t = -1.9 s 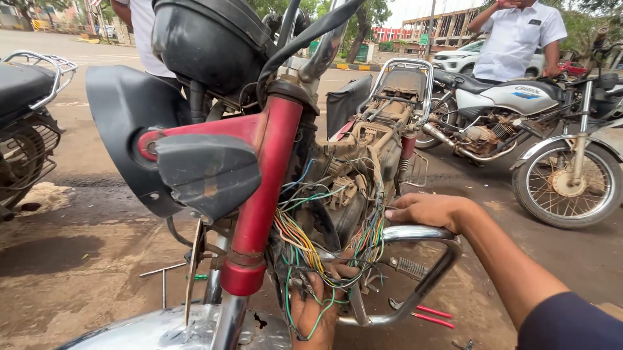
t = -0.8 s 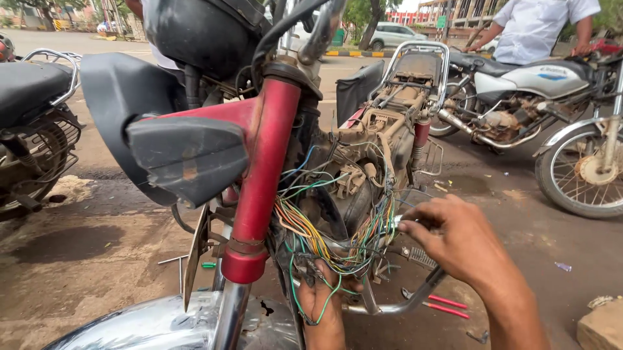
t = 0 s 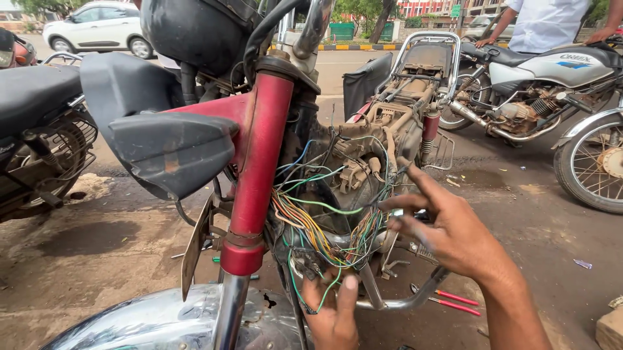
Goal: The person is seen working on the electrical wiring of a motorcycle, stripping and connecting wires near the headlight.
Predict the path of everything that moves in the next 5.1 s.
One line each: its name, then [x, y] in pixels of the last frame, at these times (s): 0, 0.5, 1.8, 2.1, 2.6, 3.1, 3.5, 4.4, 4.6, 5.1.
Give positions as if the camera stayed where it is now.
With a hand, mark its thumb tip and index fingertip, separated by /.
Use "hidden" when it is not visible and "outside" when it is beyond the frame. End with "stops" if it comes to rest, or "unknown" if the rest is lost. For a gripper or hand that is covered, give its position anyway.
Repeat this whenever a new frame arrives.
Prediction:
left hand: [347, 280]/[337, 261] [342, 268]/[337, 264] [361, 274]/[339, 257] [358, 271]/[343, 259] [351, 273]/[345, 265] [349, 271]/[317, 252] [334, 300]/[309, 274] [314, 271]/[319, 256] [306, 273]/[304, 271] [312, 291]/[324, 255]
right hand: [394, 223]/[396, 159] [401, 199]/[408, 158] [384, 210]/[393, 191] [381, 251]/[379, 231] [410, 259]/[414, 248] [412, 265]/[413, 261] [401, 256]/[401, 253] [389, 262]/[377, 252] [385, 262]/[378, 258] [406, 258]/[388, 244]

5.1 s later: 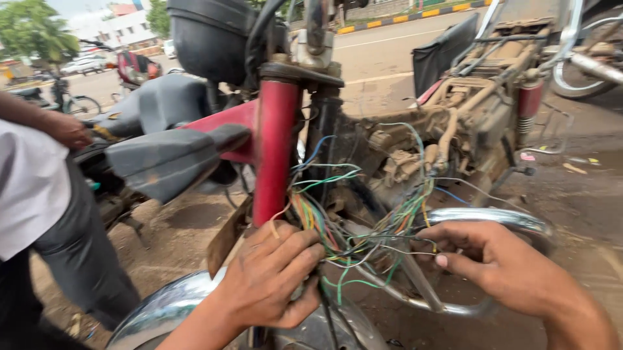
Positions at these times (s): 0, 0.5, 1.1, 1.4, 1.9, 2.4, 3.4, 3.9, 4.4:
left hand: [314, 281]/[322, 250] [322, 265]/[321, 245] [319, 264]/[323, 246] [318, 268]/[323, 247] [317, 259]/[307, 254] [316, 267]/[311, 257] [318, 257]/[322, 242] [330, 267]/[320, 258] [319, 260]/[320, 227]
right hand: [437, 261]/[421, 244] [442, 257]/[425, 242] [441, 263]/[424, 251] [438, 247]/[428, 238] [437, 265]/[428, 247] [432, 252]/[432, 246] [426, 254]/[426, 254] [421, 261]/[426, 260] [424, 264]/[423, 256]

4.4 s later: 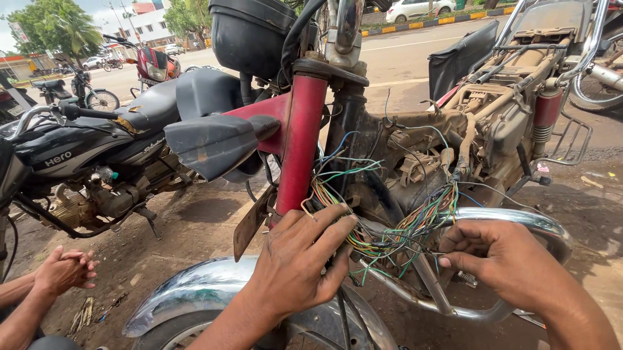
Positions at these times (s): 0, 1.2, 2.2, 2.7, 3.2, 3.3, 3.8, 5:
multicolored wiring harness: [385, 236] [398, 227] [386, 225] [386, 227] [387, 234] [390, 232] [401, 229] [402, 222]
left hand: [347, 251]/[350, 218] [364, 205]/[355, 197] [330, 247]/[355, 210] [332, 234]/[333, 207] [347, 234]/[345, 206] [351, 234]/[353, 217] [361, 198]/[356, 190] [377, 183]/[370, 184]
right hand: [445, 264]/[444, 255] [463, 227]/[455, 218] [459, 214]/[451, 208] [456, 220]/[452, 218] [448, 243]/[445, 237] [445, 249]/[437, 237] [438, 258]/[429, 255] [446, 265]/[429, 254]

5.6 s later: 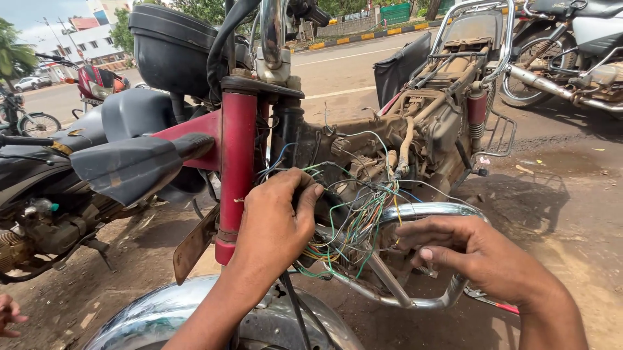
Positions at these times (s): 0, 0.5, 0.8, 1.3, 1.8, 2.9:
left hand: [318, 187]/[309, 191] [314, 186]/[309, 190] [317, 198]/[313, 201] [321, 228]/[316, 232] [310, 206]/[303, 223] [312, 217]/[310, 229]
right hand: [419, 257]/[396, 235] [432, 235]/[426, 234] [426, 236]/[417, 241] [414, 238]/[402, 239] [413, 238]/[400, 237] [419, 228]/[408, 229]

